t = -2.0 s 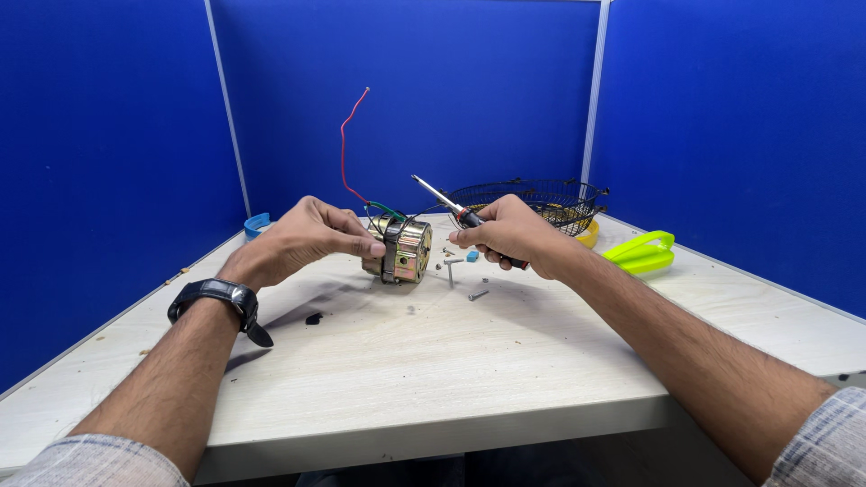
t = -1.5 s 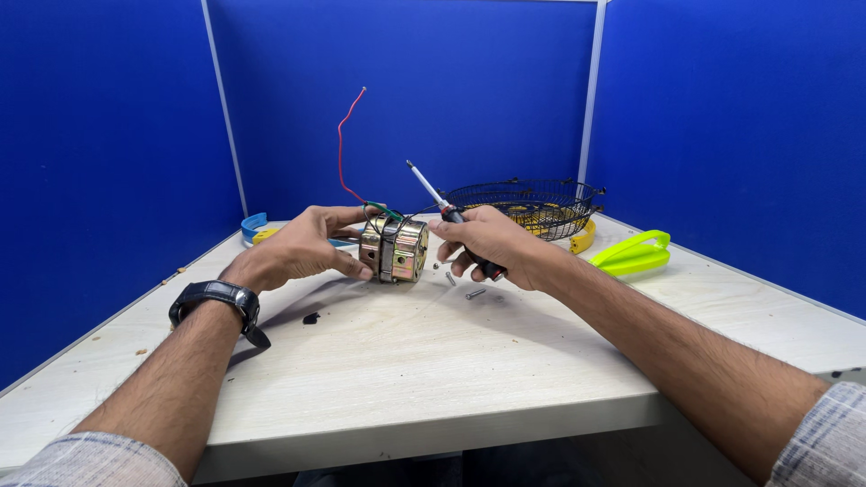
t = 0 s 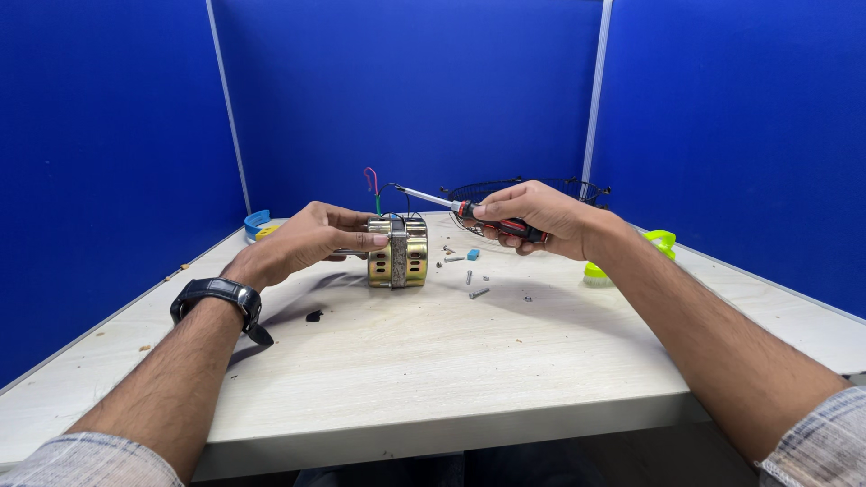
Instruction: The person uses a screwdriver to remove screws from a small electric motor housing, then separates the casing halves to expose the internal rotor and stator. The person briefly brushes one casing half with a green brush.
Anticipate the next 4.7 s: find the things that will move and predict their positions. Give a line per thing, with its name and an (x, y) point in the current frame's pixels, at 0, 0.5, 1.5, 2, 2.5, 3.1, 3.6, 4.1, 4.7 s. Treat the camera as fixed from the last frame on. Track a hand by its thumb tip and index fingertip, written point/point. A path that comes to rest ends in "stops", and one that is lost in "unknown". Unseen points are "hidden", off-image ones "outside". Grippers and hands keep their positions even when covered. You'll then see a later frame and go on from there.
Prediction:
red and black screwdriver: (471, 211) (493, 238) (494, 245) stops
right hand: (478, 214)/(475, 226) (506, 227)/(516, 243) (504, 236)/(509, 258) (500, 231)/(503, 245) (500, 235)/(505, 247) (501, 229)/(504, 244) (500, 225)/(502, 257) (502, 233)/(502, 257) (498, 233)/(503, 251)

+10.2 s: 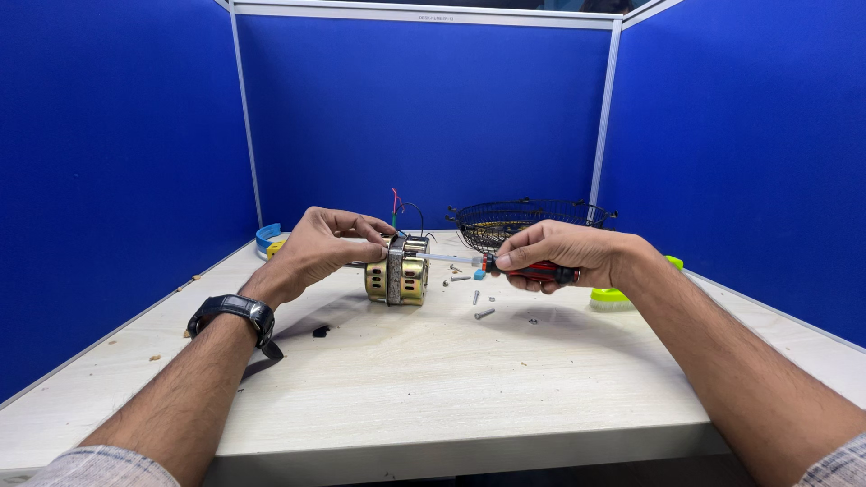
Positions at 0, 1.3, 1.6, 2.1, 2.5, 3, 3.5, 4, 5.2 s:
left hand: (382, 254)/(378, 249) (381, 254)/(379, 250) (381, 254)/(379, 250) (383, 253)/(379, 248) (384, 254)/(381, 248) (382, 248)/(383, 219) (381, 241)/(384, 221) (380, 234)/(386, 220) (379, 246)/(383, 222)

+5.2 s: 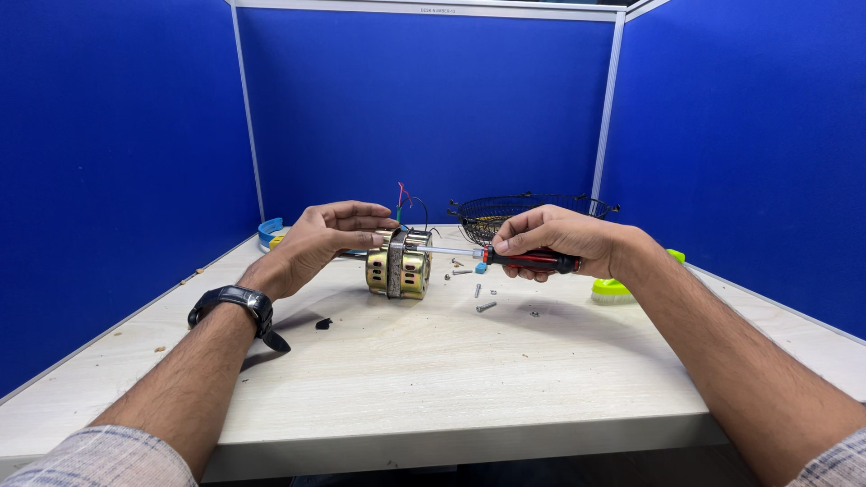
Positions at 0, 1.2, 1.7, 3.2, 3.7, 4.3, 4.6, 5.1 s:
red and black screwdriver: (491, 254) (491, 254) (490, 254) (441, 211) (482, 210) (265, 296) (439, 220) (454, 205)
left hand: (380, 240)/(384, 216) (378, 237)/(384, 216) (376, 238)/(385, 216) (383, 245)/(384, 214) (357, 221)/(361, 200) (320, 223)/(322, 222) (350, 226)/(357, 226) (374, 296)/(382, 227)
right hand: (497, 247)/(497, 255) (497, 247)/(497, 255) (497, 246)/(497, 255) (443, 246)/(445, 248) (470, 235)/(477, 244) (273, 382)/(293, 358) (429, 282)/(440, 279) (427, 261)/(444, 245)

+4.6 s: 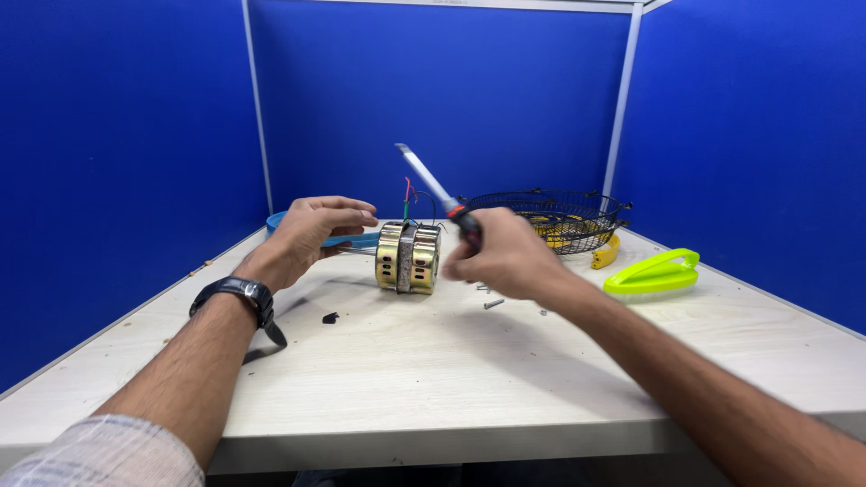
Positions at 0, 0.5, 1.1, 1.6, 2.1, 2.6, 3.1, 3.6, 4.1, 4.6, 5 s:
red and black screwdriver: (456, 211) (471, 197) (481, 206) (494, 221) (523, 254) stops
left hand: (366, 217)/(373, 217) (389, 287)/(397, 218) (406, 229)/(385, 251) (408, 243)/(392, 226) (411, 248)/(406, 224) (410, 250)/(409, 239) stops
right hand: (445, 274)/(456, 270) (443, 253)/(460, 237) (452, 229)/(465, 239) (496, 221)/(493, 241) (531, 243)/(531, 262) (527, 246)/(530, 267) (528, 243)/(528, 264) (528, 244)/(526, 265) (530, 244)/(533, 261) (531, 235)/(532, 256) (527, 248)/(528, 261)

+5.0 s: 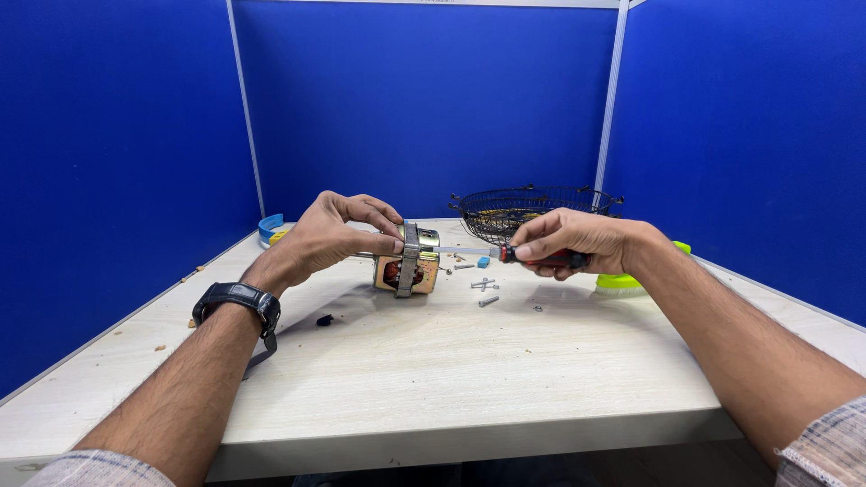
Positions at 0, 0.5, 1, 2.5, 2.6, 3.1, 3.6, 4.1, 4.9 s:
red and black screwdriver: (505, 253) (504, 266) (502, 264) (500, 271) (500, 271) (499, 270) (500, 273) stops
right hand: (513, 248)/(514, 261) (511, 269)/(512, 275) (502, 274)/(496, 271) (473, 265)/(473, 274) (472, 268)/(471, 271) (465, 260)/(465, 276) (455, 260)/(454, 279) (453, 259)/(448, 270) (448, 261)/(445, 264)

